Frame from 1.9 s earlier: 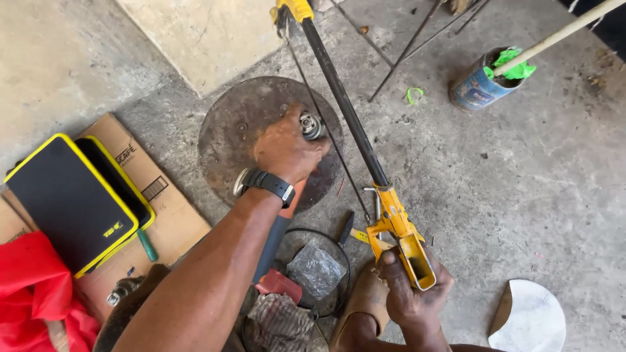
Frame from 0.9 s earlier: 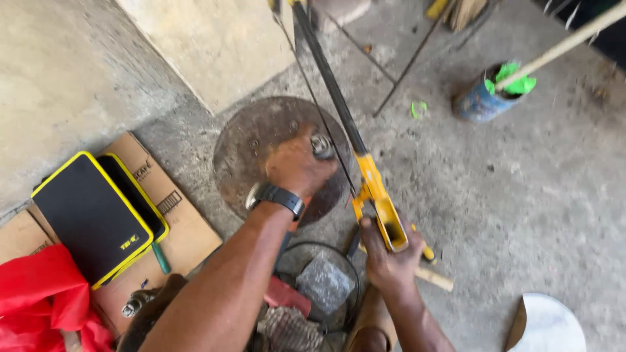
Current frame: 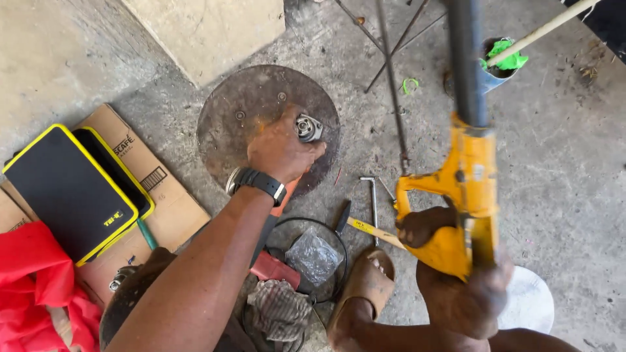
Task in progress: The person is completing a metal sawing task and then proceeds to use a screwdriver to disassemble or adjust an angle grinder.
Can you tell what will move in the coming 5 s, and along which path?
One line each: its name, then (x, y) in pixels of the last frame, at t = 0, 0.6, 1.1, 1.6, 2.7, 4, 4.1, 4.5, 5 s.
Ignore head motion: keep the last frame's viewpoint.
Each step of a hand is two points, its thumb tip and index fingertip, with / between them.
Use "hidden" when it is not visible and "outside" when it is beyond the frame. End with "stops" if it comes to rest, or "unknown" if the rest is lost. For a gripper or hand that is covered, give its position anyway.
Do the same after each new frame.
yellow and black hacksaw: (450, 127) (352, 106) (336, 104) (332, 105) (343, 139) (357, 165) (340, 102) (349, 140) (331, 103)
orange and black angle grinder: (282, 196) (288, 189) (288, 188) (288, 189) stops
left hand: (328, 142)/(299, 112) (306, 103)/(312, 107) (304, 105)/(316, 110) (305, 107)/(311, 105) (315, 120)/(310, 136) (320, 115)/(313, 139) (320, 118)/(311, 138) (316, 135)/(314, 126) (321, 112)/(314, 122)
right hand: (501, 277)/(430, 238) (398, 204)/(382, 188) (379, 191)/(360, 182) (375, 193)/(360, 181) (397, 247)/(372, 255) (396, 267)/(383, 271) (359, 221)/(374, 208) (376, 247)/(389, 254) (374, 188)/(353, 217)

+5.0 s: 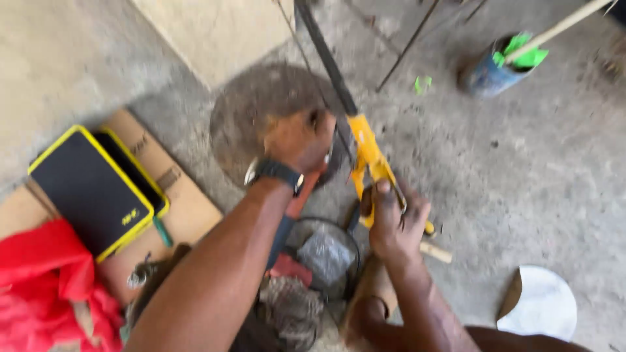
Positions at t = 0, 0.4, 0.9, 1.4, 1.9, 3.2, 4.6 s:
yellow and black hacksaw: (340, 103) (351, 124) (365, 160) (351, 126) (445, 118) (479, 201) (460, 300)
orange and black angle grinder: (301, 194) (301, 197) (299, 194) (299, 193) (301, 193) (302, 176) outside
wooden-handled hammer: (424, 248) (424, 248) (424, 248) (424, 248) (424, 248) (424, 248) outside
left hand: (331, 113)/(324, 123) (328, 116)/(323, 136) (325, 111)/(321, 136) (328, 111)/(325, 139) (331, 114)/(322, 134) (347, 136)/(324, 115) outside
right hand: (385, 187)/(364, 217) (399, 249)/(403, 248) (389, 285)/(415, 270) (405, 236)/(377, 236) (466, 192)/(458, 193) (444, 244)/(464, 231) outside

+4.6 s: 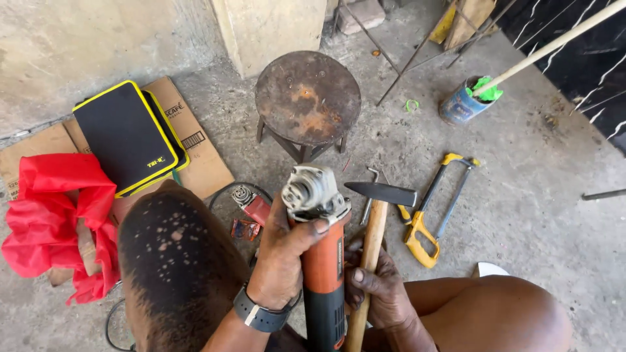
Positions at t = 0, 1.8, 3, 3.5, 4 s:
orange and black angle grinder: (321, 254) (320, 261) (319, 276) (314, 274) (314, 273)
wooden-handled hammer: (372, 244) (399, 247) (397, 242) (392, 238) (393, 237)
left hand: (333, 224)/(319, 182) (350, 258)/(327, 207) (351, 256)/(331, 208) (347, 253)/(330, 207) (346, 253)/(327, 207)
right hand: (356, 272)/(354, 248) (391, 275)/(400, 253) (393, 272)/(393, 252) (387, 264)/(391, 235) (390, 260)/(391, 236)

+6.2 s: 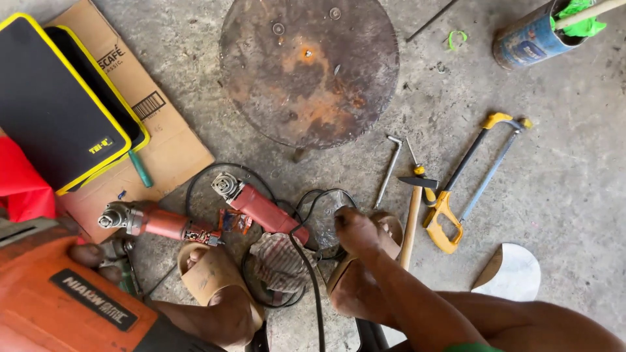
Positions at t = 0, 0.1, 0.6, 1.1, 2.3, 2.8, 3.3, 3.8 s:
yellow and black screwdriver: (420, 173) (420, 173) (420, 173) (430, 178) outside outside outside outside
right hand: (337, 218)/(337, 216) (339, 220)/(340, 218) (436, 197)/(444, 195) (430, 201)/(441, 198) outside outside outside outside

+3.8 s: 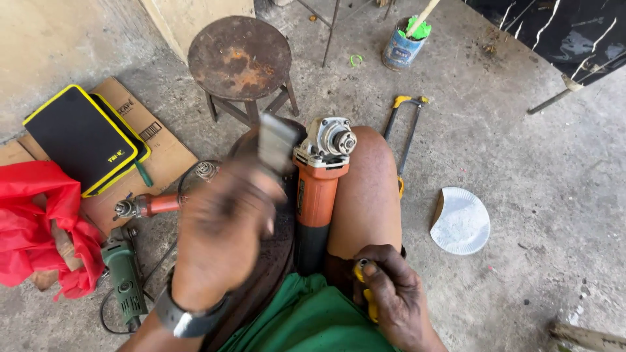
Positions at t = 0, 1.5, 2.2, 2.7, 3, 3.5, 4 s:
orange and black angle grinder: (318, 194) (318, 194) (317, 191) (312, 198) (309, 210) (313, 223) (314, 226)
yellow and black screwdriver: (367, 286) (355, 286) (406, 237) (391, 241) (384, 277) (382, 293) (382, 298)
left hand: (262, 186)/(277, 173) (327, 287)/(322, 287) (342, 139)/(343, 114) (342, 126)/(334, 146) (328, 160)/(334, 176) (318, 190)/(336, 197) (320, 194)/(338, 202)
right hand: (368, 266)/(355, 262) (346, 287)/(345, 277) (403, 265)/(398, 234) (395, 271)/(390, 236) (388, 310)/(393, 269) (392, 329)/(395, 287) (395, 337)/(398, 297)

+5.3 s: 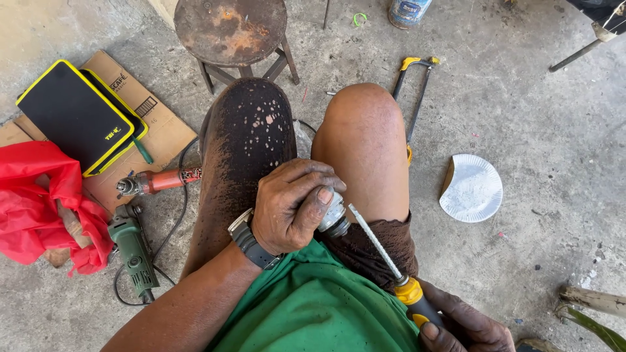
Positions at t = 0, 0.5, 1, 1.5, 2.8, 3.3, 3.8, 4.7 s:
orange and black angle grinder: (327, 213) (327, 214) (326, 213) (321, 213) (316, 212) stops
yellow and black screwdriver: (407, 289) (400, 288) (398, 288) (399, 286) (396, 282) (397, 284) (398, 286) (394, 281)
left hand: (327, 190)/(344, 188) (327, 191)/(343, 188) (326, 192)/(343, 189) (346, 225)/(347, 200) (348, 225)/(342, 209) (347, 223)/(343, 208) (347, 226)/(341, 211) (346, 225)/(337, 207)
right hand: (423, 326)/(419, 286) (416, 325)/(413, 285) (414, 323)/(412, 285) (413, 322)/(410, 281) (408, 318)/(407, 277) (416, 322)/(408, 278) (426, 326)/(410, 279) (424, 314)/(405, 272)

